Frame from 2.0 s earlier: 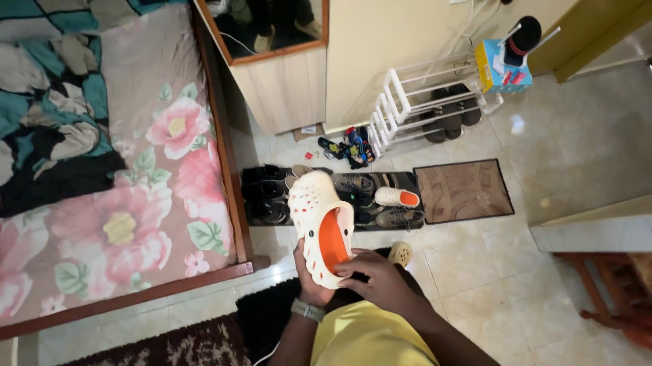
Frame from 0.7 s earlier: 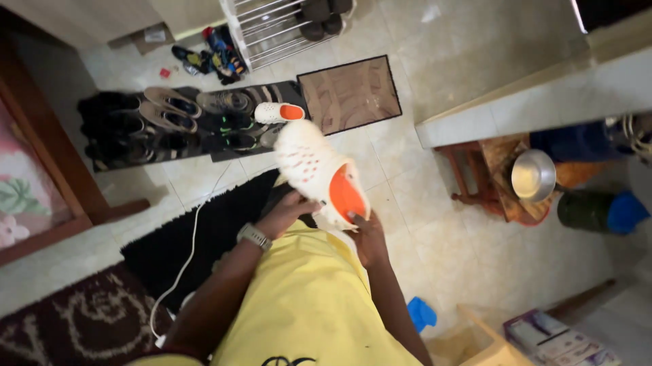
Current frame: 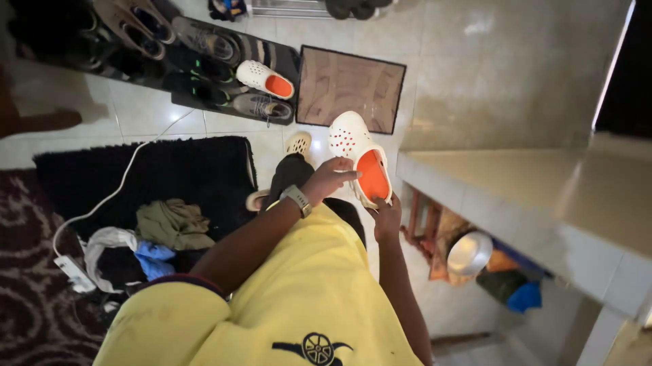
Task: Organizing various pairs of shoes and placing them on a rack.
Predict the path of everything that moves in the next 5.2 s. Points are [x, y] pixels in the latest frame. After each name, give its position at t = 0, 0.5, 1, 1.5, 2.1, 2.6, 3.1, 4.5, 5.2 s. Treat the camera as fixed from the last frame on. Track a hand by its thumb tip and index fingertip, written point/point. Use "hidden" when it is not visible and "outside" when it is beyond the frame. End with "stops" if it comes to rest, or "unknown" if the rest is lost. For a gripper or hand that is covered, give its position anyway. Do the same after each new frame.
white clog with orange insole: [362, 158] [375, 115] [348, 80] [309, 47] [289, 40] [289, 64] stops
black clog with white stripes: hidden hidden hidden hidden outside outside outside [309, 88] [305, 97]
left hand: [357, 178]/[352, 170] [385, 128]/[376, 130] [377, 99]/[369, 101] [332, 87]/[328, 87] [328, 69]/[325, 72] [339, 81]/[335, 83] [343, 93]/[340, 93] [287, 75]/[275, 66] [270, 112]/[274, 117]
right hand: [377, 201]/[384, 191] [407, 125]/[404, 121] [375, 80]/[374, 76] [328, 58]/[331, 52] [306, 48]/[308, 41] [330, 41]/[329, 39] outside [341, 92]/[329, 83] [334, 82]/[323, 69]

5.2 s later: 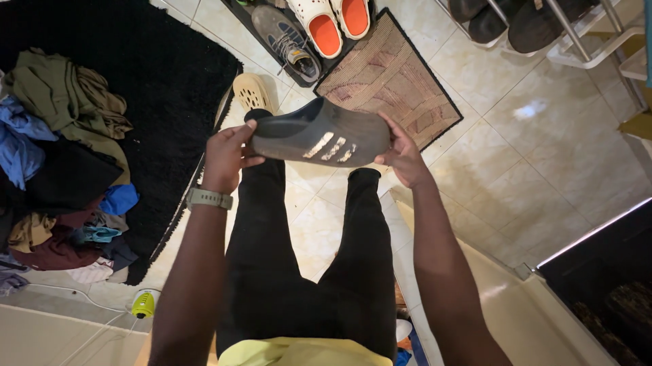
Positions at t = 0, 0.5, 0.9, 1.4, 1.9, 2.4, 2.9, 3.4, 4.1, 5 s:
black clog with white stripes: [321, 136] [337, 149] [336, 161] [352, 156] [366, 156] [371, 151] [354, 132] stops
black clog with white stripes: [540, 24] [540, 24] [540, 24] [540, 24] [540, 24] [540, 24] [540, 24] [540, 24] [415, 122] [356, 135]
left hand: [249, 123]/[254, 130] [276, 138]/[275, 155] [287, 132]/[299, 131] [334, 155]/[333, 137] [359, 198]/[370, 187] [354, 235]/[361, 232] [361, 200]/[372, 183] [354, 206]/[365, 188] [359, 165]/[357, 158] [351, 141]/[342, 134]
right hand: [376, 163]/[380, 115] [402, 143]/[377, 152] [390, 162]/[360, 178] [391, 165]/[366, 174] [372, 187]/[362, 192] [380, 177]/[381, 180] [377, 149]/[379, 144] [463, 139]/[459, 125] [409, 167]/[410, 165] [381, 151]/[378, 147]

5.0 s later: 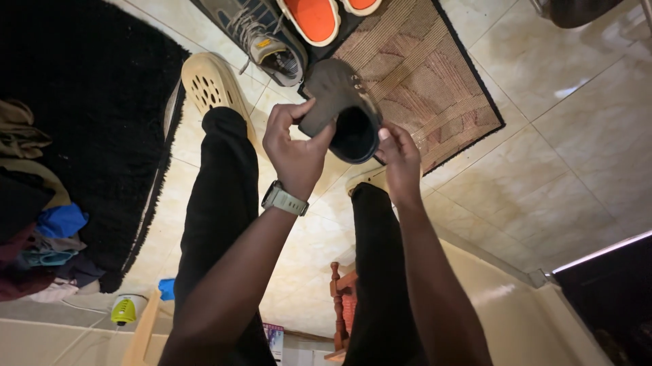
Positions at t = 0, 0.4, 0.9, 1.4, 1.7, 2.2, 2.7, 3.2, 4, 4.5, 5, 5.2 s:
black clog with white stripes: [343, 110] [337, 122] [324, 127] [341, 117] [389, 114] [398, 140] [413, 102] [387, 91] [376, 109] stops
black clog with strap: [581, 10] [581, 10] [581, 10] [581, 10] [581, 10] [581, 10] [581, 10] [581, 10] [532, 62] [500, 108] [448, 267] [475, 301]
left hand: [332, 118]/[313, 105] [322, 115]/[300, 106] [324, 124]/[305, 106] [335, 126]/[297, 95] [355, 147]/[323, 116] [373, 151]/[362, 135] [377, 218]/[375, 180] [372, 214]/[371, 178] [375, 215]/[370, 178] [369, 202]/[363, 170] [383, 242]/[390, 214] [406, 281]/[417, 256]
right hand: [387, 131]/[380, 124] [389, 129]/[382, 121] [380, 123]/[385, 112] [365, 167]/[366, 161] [399, 134]/[405, 120] [418, 152]/[415, 135] [426, 112]/[429, 113] [398, 106]/[398, 111] [528, 42]/[497, 47] [457, 149]/[452, 148] [428, 235]/[424, 209] [451, 220]/[439, 204]

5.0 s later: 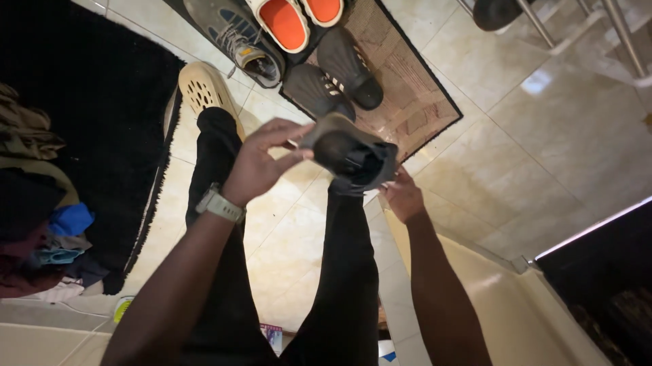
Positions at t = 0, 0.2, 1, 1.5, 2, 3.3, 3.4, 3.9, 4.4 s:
black clog with strap: [351, 153] [380, 183] [394, 203] [377, 220] [348, 175] [397, 55] [382, 49] [338, 80] [338, 80]
black clog with strap: [497, 12] [497, 12] [497, 12] [497, 12] [497, 12] [497, 12] [497, 12] [497, 12] [475, 26]
left hand: [310, 157]/[313, 125] [337, 199]/[343, 169] [345, 228]/[343, 188] [348, 238]/[329, 220] [338, 209]/[333, 210] [347, 184]/[341, 161] [350, 180]/[344, 159] [337, 176]/[331, 155] [338, 176]/[331, 156]
right hand: [388, 183]/[385, 160] [411, 167]/[399, 153] [418, 170]/[402, 162] [409, 173]/[397, 165] [392, 194]/[382, 187] [414, 92]/[426, 80] [404, 86]/[415, 69] [392, 78]/[405, 73] [488, 32]/[471, 31]

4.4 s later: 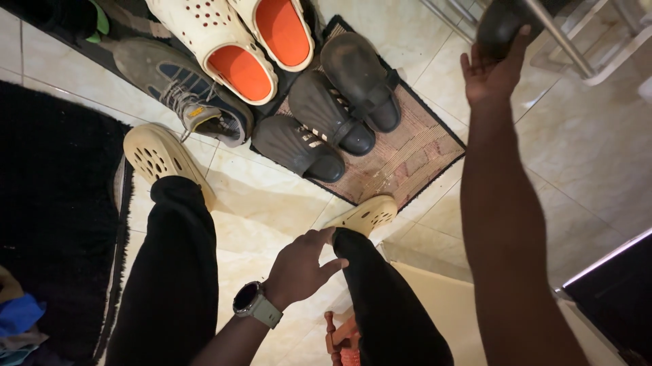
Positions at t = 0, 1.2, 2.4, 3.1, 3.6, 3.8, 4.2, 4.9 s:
black clog with strap: [509, 25] [252, 271] [289, 342] [323, 347] outside outside outside [389, 246]
left hand: [344, 264]/[331, 229] [222, 337]/[186, 314] outside/[242, 347] outside outside outside outside outside/[360, 363]
right hand: [529, 32]/[496, 33] [376, 264]/[377, 249] outside outside outside outside outside [417, 256]/[422, 251]

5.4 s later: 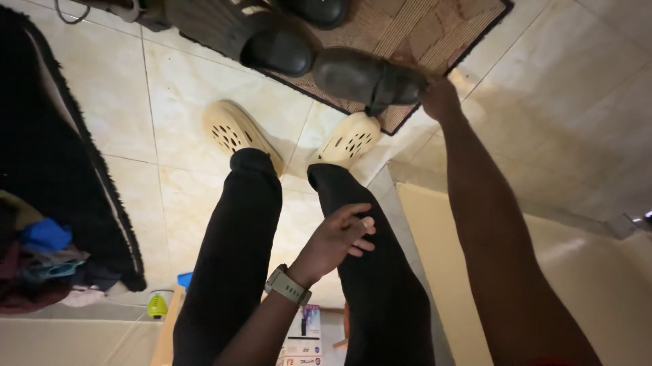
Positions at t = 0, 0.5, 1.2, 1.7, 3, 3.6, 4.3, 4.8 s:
black clog with strap: [369, 80] [349, 76] stops
left hand: [367, 223]/[369, 208] [361, 225]/[362, 217] [239, 357]/[323, 278] unknown
right hand: [417, 94]/[419, 84] [381, 132]/[407, 115] outside/[315, 297] unknown

